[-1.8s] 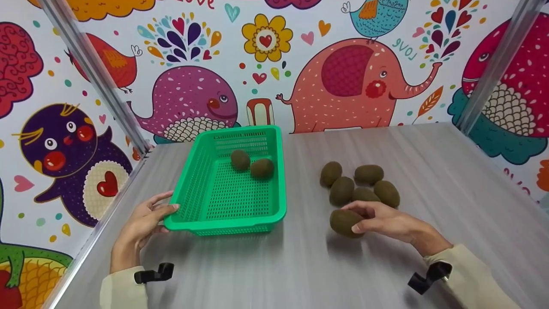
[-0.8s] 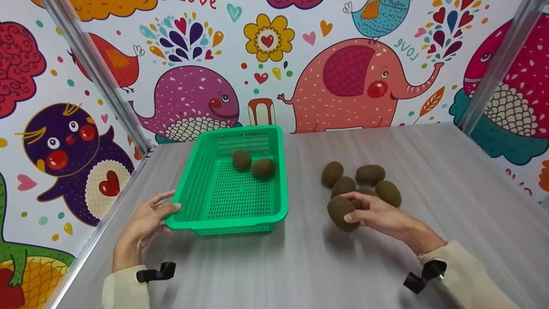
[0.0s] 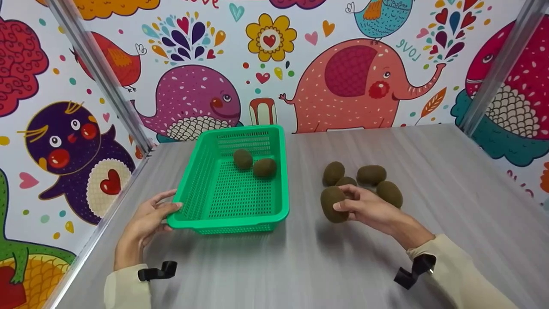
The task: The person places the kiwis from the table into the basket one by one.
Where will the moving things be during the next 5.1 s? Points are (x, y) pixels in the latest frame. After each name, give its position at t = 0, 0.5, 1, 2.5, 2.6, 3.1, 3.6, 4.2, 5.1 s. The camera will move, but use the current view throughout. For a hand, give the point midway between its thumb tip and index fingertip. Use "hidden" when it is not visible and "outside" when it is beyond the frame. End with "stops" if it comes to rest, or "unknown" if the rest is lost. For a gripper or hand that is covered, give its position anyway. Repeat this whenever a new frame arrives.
brown kiwi: (335, 204) (329, 200) (322, 193) (297, 176) (296, 174) (281, 171) (269, 169) (252, 165) (238, 155)
right hand: (334, 204) (329, 199) (321, 192) (298, 173) (297, 172) (281, 169) (269, 166) (253, 163) (239, 154)

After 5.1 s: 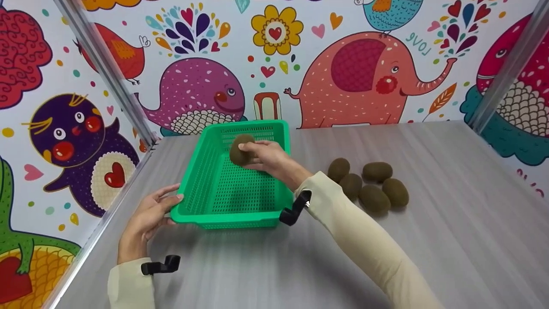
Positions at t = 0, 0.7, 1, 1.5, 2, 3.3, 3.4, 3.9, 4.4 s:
brown kiwi: (242, 150) (232, 148) (232, 149) (232, 150) (237, 159) (225, 162) stops
right hand: (243, 149) (232, 146) (233, 147) (237, 149) (244, 155) (241, 147) (241, 145) (246, 146) (265, 159)

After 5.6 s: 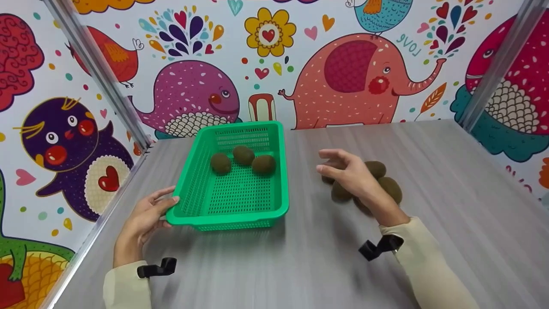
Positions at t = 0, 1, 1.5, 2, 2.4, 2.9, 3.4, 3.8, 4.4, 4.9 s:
brown kiwi: (390, 190) (390, 190) (390, 190) (390, 190) (389, 192) (389, 191) (389, 192) (390, 190) (389, 180) (378, 173)
right hand: (318, 164) (366, 159) (387, 162) (387, 174) (386, 181) (384, 185) (384, 189) (387, 185) (387, 177) (377, 169)

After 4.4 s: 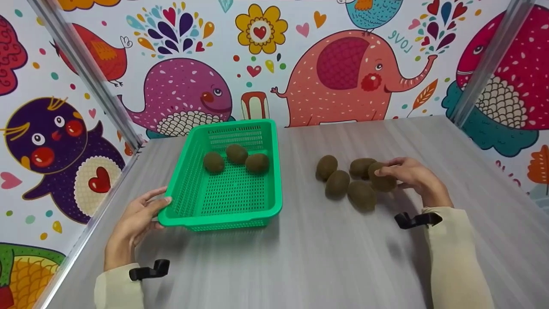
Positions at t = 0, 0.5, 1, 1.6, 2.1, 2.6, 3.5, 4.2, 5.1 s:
brown kiwi: (382, 177) (371, 170) (360, 165) (346, 165) (329, 164) (315, 158) (291, 156) (276, 151) (253, 149)
right hand: (379, 174) (370, 166) (360, 160) (347, 160) (331, 159) (315, 154) (289, 156) (274, 149) (254, 145)

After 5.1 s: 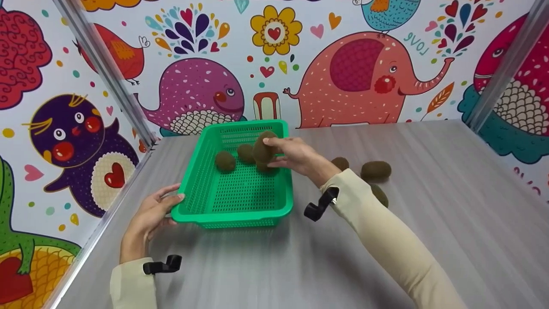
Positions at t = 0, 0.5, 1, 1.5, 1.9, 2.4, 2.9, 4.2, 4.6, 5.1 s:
brown kiwi: (265, 149) (251, 152) (244, 154) (245, 161) (246, 164) (239, 172) stops
right hand: (266, 145) (254, 149) (248, 148) (249, 156) (252, 160) (253, 161) (254, 159) (290, 161) (311, 164) (344, 172)

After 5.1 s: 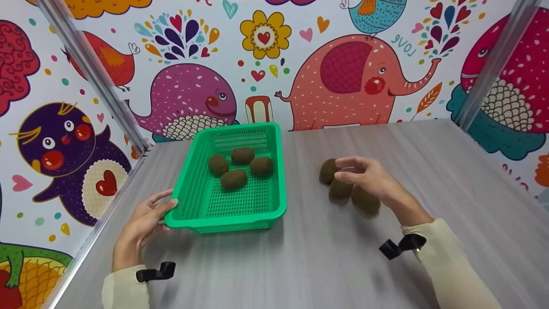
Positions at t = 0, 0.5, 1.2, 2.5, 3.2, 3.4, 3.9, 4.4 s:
brown kiwi: (365, 200) (365, 200) (365, 198) (360, 200) (346, 191) (342, 190) (328, 188) (309, 172)
right hand: (336, 173) (357, 173) (361, 189) (357, 201) (347, 191) (344, 189) (330, 186) (310, 171)

